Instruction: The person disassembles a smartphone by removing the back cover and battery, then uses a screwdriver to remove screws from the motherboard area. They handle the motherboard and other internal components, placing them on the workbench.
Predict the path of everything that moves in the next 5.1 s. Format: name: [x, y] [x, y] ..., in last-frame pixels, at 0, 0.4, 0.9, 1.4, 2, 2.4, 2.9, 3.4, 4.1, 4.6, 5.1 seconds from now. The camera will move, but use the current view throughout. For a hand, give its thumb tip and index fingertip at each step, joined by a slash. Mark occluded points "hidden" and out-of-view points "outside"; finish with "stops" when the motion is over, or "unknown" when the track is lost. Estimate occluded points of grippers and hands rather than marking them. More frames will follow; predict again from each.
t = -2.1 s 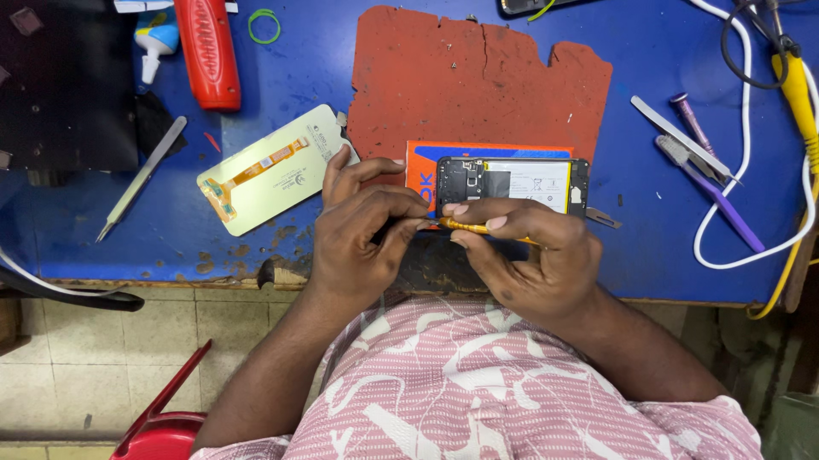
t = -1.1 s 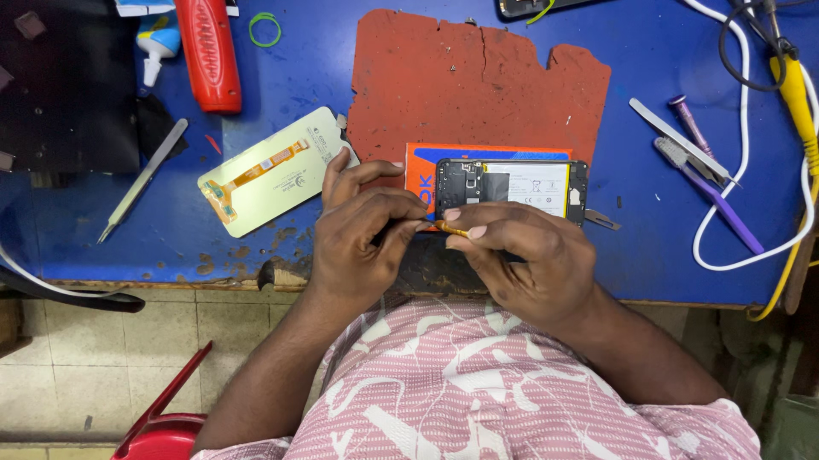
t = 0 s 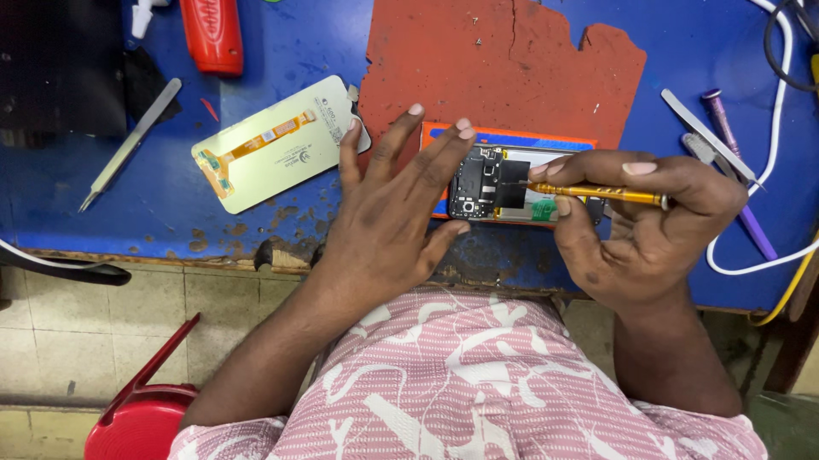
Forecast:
gold precision screwdriver: [591, 192] [568, 193] [539, 186] [530, 182] hidden hidden hidden hidden [690, 50] outside [652, 25]
left hand: [463, 230]/[462, 136] [464, 228]/[458, 133] [465, 228]/[458, 136] [460, 229]/[462, 135] [461, 229]/[462, 136] [460, 230]/[461, 137] [460, 230]/[461, 139] [460, 229]/[462, 136] [461, 180]/[457, 98] outside [506, 48]/[506, 7]
right hand: [561, 190]/[629, 161] [542, 194]/[574, 170] [511, 193]/[549, 169] [503, 202]/[522, 176] [506, 206]/[518, 177] [499, 200]/[519, 173] [503, 200]/[508, 180] [494, 197]/[510, 175] [637, 78]/[750, 12] [559, 3]/outside [603, 30]/[692, 1]

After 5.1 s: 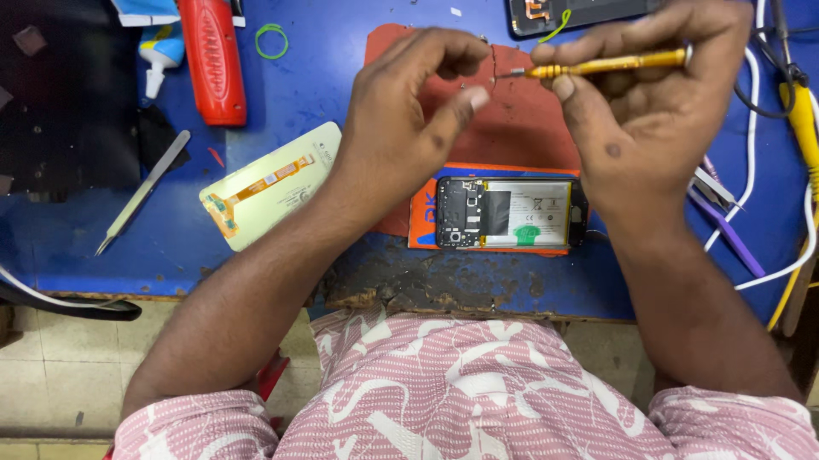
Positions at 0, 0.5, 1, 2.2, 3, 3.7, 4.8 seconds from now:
gold precision screwdriver: [601, 65] [598, 96] [607, 96] [615, 104] [570, 136] [493, 194] hidden
left hand: [477, 91]/[473, 57] [492, 115]/[486, 99] [491, 114]/[486, 99] [497, 122]/[492, 115] [467, 60]/[474, 53] [440, 42]/[447, 55] [445, 38]/[458, 33]
right hand: [561, 70]/[631, 45] [567, 105]/[635, 82] [577, 101]/[654, 84] [578, 110]/[659, 90] [547, 154]/[596, 107] [477, 198]/[488, 177] [453, 212]/[454, 197]

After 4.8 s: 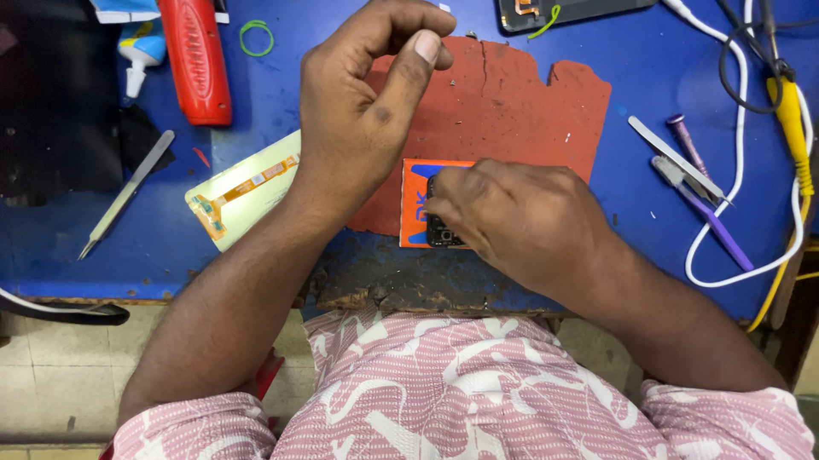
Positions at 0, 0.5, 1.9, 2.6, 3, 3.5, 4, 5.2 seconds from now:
gold precision screwdriver: hidden hidden hidden [536, 93] [582, 95] [581, 101] [578, 102] [579, 108]
left hand: [428, 38]/[442, 33] [422, 38]/[433, 32] [425, 42]/[435, 32] [434, 49]/[442, 35] [473, 127]/[472, 95] [473, 127]/[464, 113] [472, 128]/[460, 119] [470, 130]/[452, 124]
right hand: [440, 214]/[441, 199] [440, 220]/[433, 201] [445, 219]/[430, 181] [514, 110]/[559, 62] [545, 108]/[624, 74] [541, 114]/[620, 80] [537, 113]/[616, 83] [534, 119]/[623, 87]

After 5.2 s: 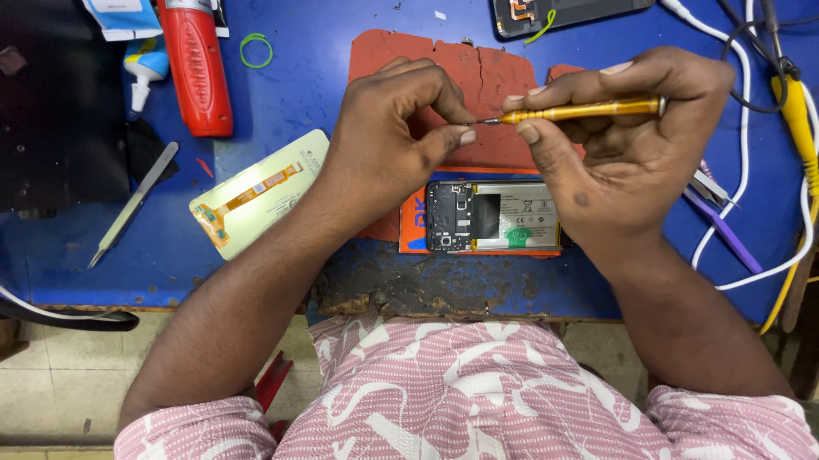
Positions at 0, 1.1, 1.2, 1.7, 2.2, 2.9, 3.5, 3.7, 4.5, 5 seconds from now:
gold precision screwdriver: [576, 111] [561, 129] [559, 128] [609, 107] [734, 88] [600, 229] [590, 218] [581, 219] [559, 219] hidden
opened black smartphone: [500, 216] [500, 216] [500, 216] [500, 216] [479, 199] stops
flat orange and blue box: [481, 176] [481, 176] [481, 176] [481, 176] [510, 243] [492, 245] stops
left hand: [469, 135]/[450, 129] [468, 139]/[445, 131] [468, 139]/[445, 131] [503, 197]/[505, 105] [474, 250]/[489, 169] [490, 255]/[526, 215] [494, 246]/[513, 224] [492, 245]/[513, 222] [469, 248]/[504, 169] [469, 248]/[501, 164]
right hand: [532, 122]/[620, 89] [519, 130]/[597, 99] [517, 132]/[592, 96] [574, 112]/[659, 74] [694, 100]/[700, 89] [580, 226]/[607, 213] [570, 211]/[599, 204] [563, 215]/[589, 213] [555, 236]/[573, 222] [548, 230]/[569, 209]

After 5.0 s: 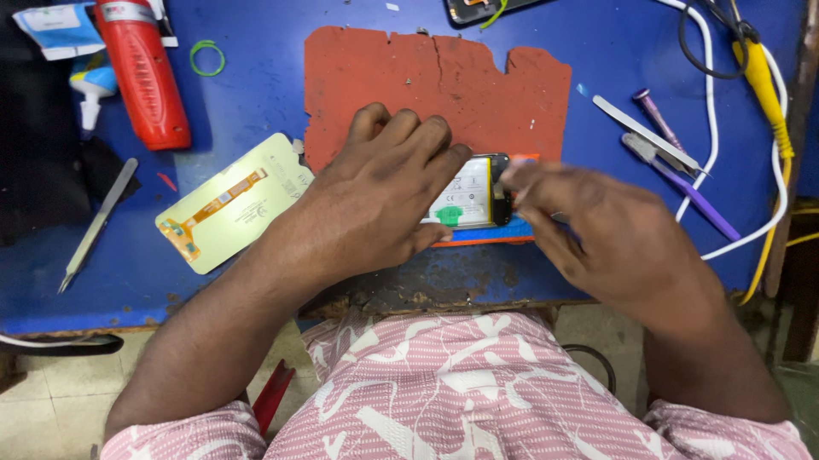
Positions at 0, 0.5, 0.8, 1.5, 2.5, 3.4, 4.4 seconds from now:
gold precision screwdriver: hidden hidden hidden [529, 203] [479, 40] [565, 111] [562, 121]
left hand: [444, 240]/[465, 151] [442, 241]/[463, 152] [442, 241]/[465, 154] [445, 244]/[466, 155] [361, 40]/[362, 45] [456, 137]/[445, 125] [459, 141]/[449, 128]
right hand: [519, 216]/[537, 194] [521, 220]/[534, 199] [522, 223]/[533, 196] [526, 213]/[535, 184] [468, 49]/[493, 5] [530, 119]/[606, 92] [529, 133]/[598, 97]

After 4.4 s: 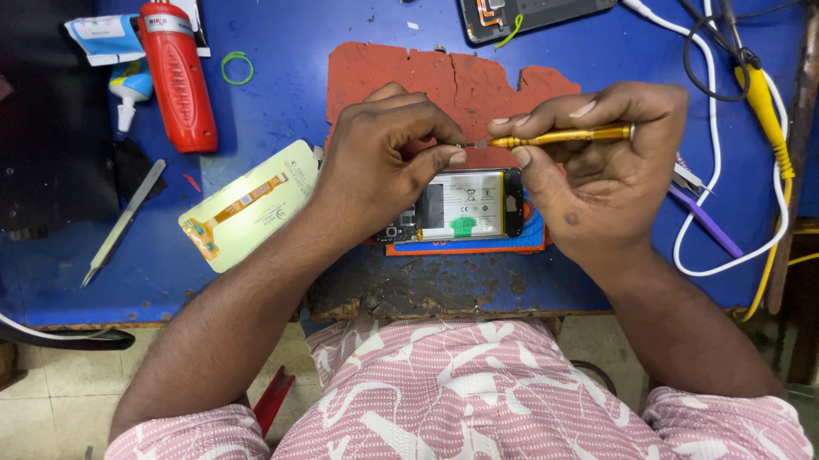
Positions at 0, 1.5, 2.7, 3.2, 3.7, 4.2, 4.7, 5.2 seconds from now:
gold precision screwdriver: [557, 137] [573, 186] [543, 180] [540, 181] [538, 185] [530, 193] hidden hidden
left hand: [462, 156]/[453, 143] [416, 113]/[419, 109] [426, 127]/[424, 117] [429, 131]/[426, 121] [430, 136]/[428, 125] [433, 137]/[431, 127] stops
right hand: [527, 148]/[589, 115] [556, 189]/[596, 162] [521, 192]/[536, 171] [518, 197]/[533, 174] [516, 198]/[532, 177] [517, 203]/[525, 177] [519, 204]/[527, 182] [514, 202]/[521, 184]

